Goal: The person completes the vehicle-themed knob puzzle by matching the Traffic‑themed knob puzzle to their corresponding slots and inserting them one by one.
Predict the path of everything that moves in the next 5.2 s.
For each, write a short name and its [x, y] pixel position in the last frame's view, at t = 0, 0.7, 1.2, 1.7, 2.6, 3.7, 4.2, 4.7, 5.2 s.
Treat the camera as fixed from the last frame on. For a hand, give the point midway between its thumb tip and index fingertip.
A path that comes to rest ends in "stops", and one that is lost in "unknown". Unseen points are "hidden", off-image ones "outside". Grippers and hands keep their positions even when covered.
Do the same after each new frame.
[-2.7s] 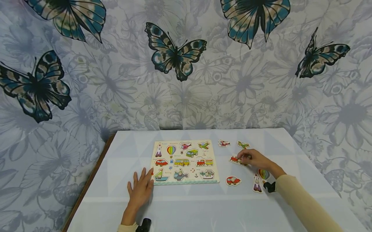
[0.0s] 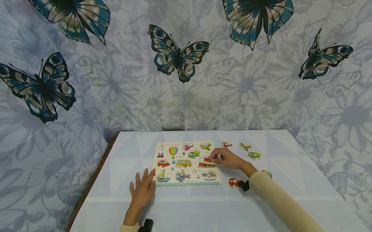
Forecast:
right hand: [211, 162] [205, 165] [205, 166] [205, 166] [206, 162] [226, 147] [226, 145] [225, 146] [223, 144]

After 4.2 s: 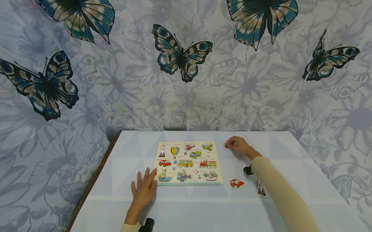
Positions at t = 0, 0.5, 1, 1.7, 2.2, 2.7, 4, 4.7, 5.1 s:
pink helicopter puzzle piece: [228, 145] [228, 145] [225, 143] [211, 141] [200, 143] [192, 144] [188, 147] stops
right hand: [228, 146] [227, 147] [225, 144] [210, 142] [199, 144] [190, 145] [186, 148] stops

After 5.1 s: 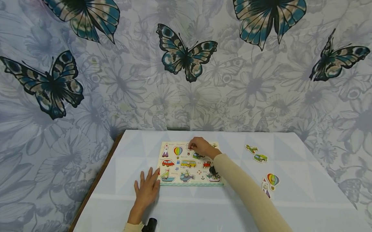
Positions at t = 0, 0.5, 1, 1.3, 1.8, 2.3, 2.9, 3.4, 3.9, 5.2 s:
green and yellow airplane puzzle piece: [252, 149] [252, 149] [252, 149] [252, 149] [252, 149] [252, 149] [252, 149] [252, 149] [248, 148] [217, 145]
right hand: [190, 149] [198, 144] [211, 143] [220, 144] [237, 147] [248, 148] [252, 150] [251, 150] [247, 148] [216, 146]

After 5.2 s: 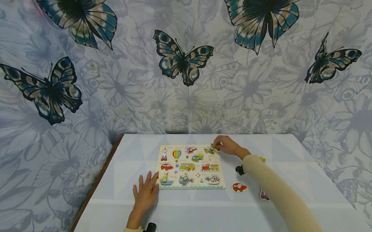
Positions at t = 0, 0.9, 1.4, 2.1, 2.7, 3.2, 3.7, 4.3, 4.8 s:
green and yellow airplane puzzle piece: [216, 147] [209, 150] stops
right hand: [215, 148] [207, 152] [207, 152] [208, 151] [216, 147] [232, 148] [248, 149] [260, 157] [259, 160]

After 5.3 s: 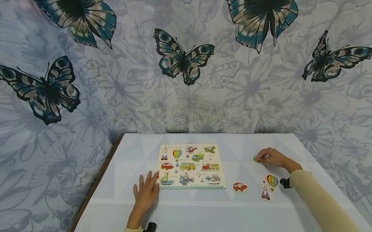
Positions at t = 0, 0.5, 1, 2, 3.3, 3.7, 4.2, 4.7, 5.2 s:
green and yellow truck puzzle piece: [259, 159] [255, 157] [247, 154] [223, 153] [198, 158] stops
right hand: [259, 163] [255, 160] [247, 156] [223, 155] [197, 160] [196, 161] [196, 160] [204, 159] [215, 163]

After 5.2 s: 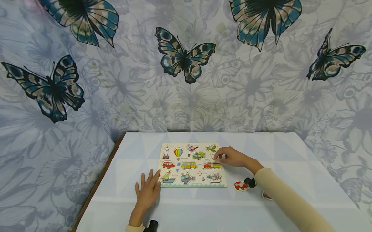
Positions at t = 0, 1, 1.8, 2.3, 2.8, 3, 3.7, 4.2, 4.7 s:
red car puzzle piece: [241, 186] [241, 186] [241, 186] [240, 184] [232, 173] [227, 169] [208, 163] [193, 162] [181, 162]
right hand: [216, 162] [239, 183] [241, 189] [240, 187] [231, 177] [227, 174] [207, 166] [191, 165] [177, 164]

